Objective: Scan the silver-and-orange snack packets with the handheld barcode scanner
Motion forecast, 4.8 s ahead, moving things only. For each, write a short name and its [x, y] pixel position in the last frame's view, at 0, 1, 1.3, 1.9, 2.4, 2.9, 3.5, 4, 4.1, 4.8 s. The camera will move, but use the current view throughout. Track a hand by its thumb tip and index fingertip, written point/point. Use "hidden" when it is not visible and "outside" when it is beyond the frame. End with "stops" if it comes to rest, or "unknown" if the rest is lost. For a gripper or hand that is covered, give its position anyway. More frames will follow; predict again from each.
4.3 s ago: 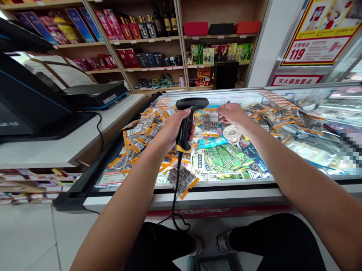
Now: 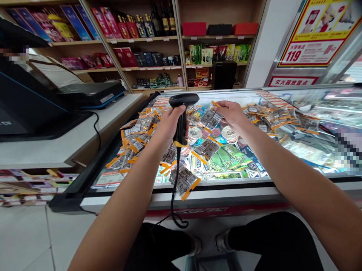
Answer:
black and yellow barcode scanner: [181, 117] [190, 123] [181, 115] [191, 123] [200, 124] [174, 111] [172, 112] [195, 130] [198, 130] [178, 114]
silver-and-orange snack packet: [210, 119] [243, 113] [230, 135] [230, 135] [230, 135] hidden hidden hidden hidden hidden
silver-and-orange snack packet: [207, 149] [207, 149] [207, 149] [210, 125] [212, 131] hidden hidden hidden hidden hidden
silver-and-orange snack packet: [184, 181] [184, 181] [184, 181] [184, 181] [184, 181] [184, 181] [203, 165] [226, 107] [226, 107] hidden
left hand: [186, 106]/[186, 117] [198, 116]/[194, 123] [183, 105]/[185, 116] [199, 120]/[194, 126] [205, 129]/[199, 134] [175, 99]/[176, 110] [174, 98]/[179, 109] [204, 123]/[199, 133] [207, 127]/[200, 136] [181, 103]/[184, 113]
right hand: [213, 108]/[214, 106] [240, 103]/[245, 97] [219, 120]/[220, 112] [212, 133]/[207, 106] [215, 132]/[210, 105] [198, 145]/[205, 144] [197, 174]/[192, 150] [221, 103]/[227, 99] [222, 103]/[228, 100] [223, 112]/[232, 95]

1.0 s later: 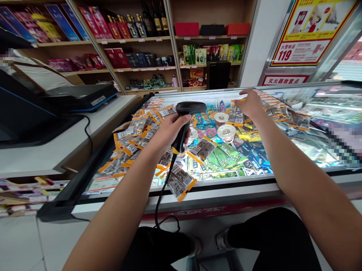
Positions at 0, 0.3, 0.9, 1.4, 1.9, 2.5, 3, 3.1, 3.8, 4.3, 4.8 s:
black and yellow barcode scanner: [184, 124] [174, 117] [184, 124] [193, 125] [166, 112] [165, 113] [189, 131] [192, 131] [171, 116] [169, 116] [175, 118]
silver-and-orange snack packet: [236, 113] [222, 135] [222, 135] [222, 135] hidden hidden hidden hidden hidden hidden hidden
silver-and-orange snack packet: [202, 150] [202, 150] [204, 126] [206, 131] hidden hidden hidden hidden hidden hidden hidden
silver-and-orange snack packet: [180, 181] [180, 181] [180, 181] [180, 181] [180, 181] [199, 165] [220, 107] [220, 107] hidden hidden hidden
silver-and-orange snack packet: hidden hidden hidden hidden hidden hidden hidden hidden hidden [188, 122] [195, 128]
left hand: [192, 117]/[188, 124] [176, 106]/[179, 117] [192, 121]/[188, 127] [198, 130]/[193, 135] [167, 101]/[169, 111] [166, 100]/[172, 110] [198, 124]/[193, 134] [200, 128]/[194, 137] [174, 104]/[177, 114] [171, 103]/[176, 113] [180, 108]/[179, 118]
right hand: [234, 103]/[239, 97] [213, 120]/[214, 112] [207, 133]/[201, 106] [210, 133]/[204, 105] [193, 146]/[200, 145] [193, 175]/[188, 151] [215, 103]/[221, 99] [215, 103]/[222, 100] [217, 112]/[225, 95] [198, 128]/[190, 116] [197, 130]/[199, 120]

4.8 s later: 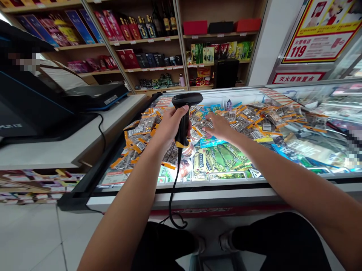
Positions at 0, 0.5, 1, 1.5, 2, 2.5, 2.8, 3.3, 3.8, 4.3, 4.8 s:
black and yellow barcode scanner: [184, 117] [201, 129] [202, 126] [177, 111] [177, 114] [179, 115] [181, 116] [198, 133] [198, 125] [164, 107] [159, 108]
silver-and-orange snack packet: [202, 127] [223, 112] [224, 113] [230, 115] [230, 115] [230, 115] [230, 115] hidden hidden hidden hidden
silver-and-orange snack packet: hidden hidden hidden hidden hidden [196, 125] [201, 127] [226, 121] [228, 114] hidden hidden
left hand: [189, 106]/[187, 116] [208, 131]/[202, 137] [207, 131]/[202, 135] [179, 102]/[179, 111] [181, 103]/[181, 112] [183, 105]/[182, 113] [188, 107]/[186, 116] [199, 143]/[196, 142] [199, 135]/[194, 135] [164, 96]/[168, 105] [156, 96]/[164, 107]
right hand: [204, 128]/[206, 118] [223, 116]/[223, 94] [226, 113]/[226, 94] [197, 132]/[195, 120] [197, 129]/[198, 124] [195, 129]/[201, 126] [200, 132]/[204, 120] [228, 115]/[222, 114] [232, 107]/[228, 105] [250, 98]/[257, 89] [184, 123]/[181, 109]

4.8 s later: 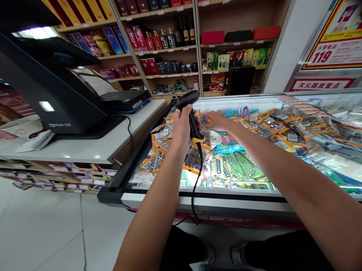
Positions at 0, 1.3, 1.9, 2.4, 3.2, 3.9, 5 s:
black and yellow barcode scanner: [191, 114] [225, 127] [199, 116] [197, 119] [230, 130] [228, 127] [202, 117]
silver-and-orange snack packet: [205, 120] [244, 99] hidden hidden hidden hidden hidden
silver-and-orange snack packet: hidden hidden hidden [207, 116] [225, 108] [248, 99] hidden
left hand: [191, 103]/[195, 113] [234, 127]/[227, 132] [200, 105]/[200, 113] [199, 107]/[200, 116] [237, 133]/[231, 138] [234, 128]/[228, 133] [204, 105]/[205, 115]
right hand: [205, 127]/[203, 114] [249, 98]/[246, 109] [235, 110]/[238, 106] [208, 116]/[211, 114] unknown

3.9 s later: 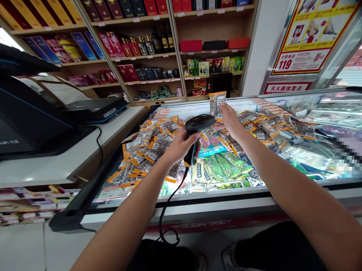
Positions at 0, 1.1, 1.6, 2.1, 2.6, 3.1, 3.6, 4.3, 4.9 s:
black and yellow barcode scanner: [195, 134] [169, 126] [170, 128] [175, 130] [198, 138] [182, 130] [164, 125] [183, 136] [191, 141]
silver-and-orange snack packet: hidden hidden [189, 124] [200, 120] [216, 114] hidden hidden hidden hidden
silver-and-orange snack packet: hidden hidden hidden hidden hidden hidden [175, 159] [222, 126] [223, 123]
left hand: [200, 134]/[197, 139] [168, 114]/[173, 123] [169, 117]/[174, 125] [180, 121]/[180, 128] [204, 143]/[200, 148] [187, 125]/[185, 132] [164, 113]/[167, 122] [189, 131]/[187, 136] [197, 140]/[193, 146]
right hand: [222, 102]/[218, 104] [217, 129]/[223, 121] [187, 118]/[198, 116] [201, 118]/[204, 111] [215, 114]/[216, 104] [219, 124]/[226, 110] [180, 155]/[179, 140] [223, 115]/[223, 119] [224, 113]/[225, 118]

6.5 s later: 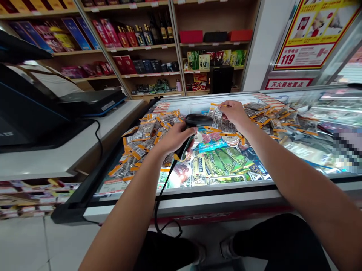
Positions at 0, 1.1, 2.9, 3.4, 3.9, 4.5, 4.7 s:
black and yellow barcode scanner: [189, 134] [166, 118] [164, 118] [168, 122] [181, 128] [163, 144] [166, 148]
left hand: [199, 129]/[194, 135] [165, 104]/[171, 116] [164, 104]/[171, 115] [168, 108]/[174, 118] [185, 121]/[185, 127] [166, 136]/[166, 142] [170, 141]/[169, 147]
right hand: [218, 107]/[219, 108] [180, 151]/[181, 137] [207, 120]/[202, 123] [175, 142]/[177, 140] [195, 116]/[201, 119] [195, 116]/[201, 124] [197, 113]/[203, 123]

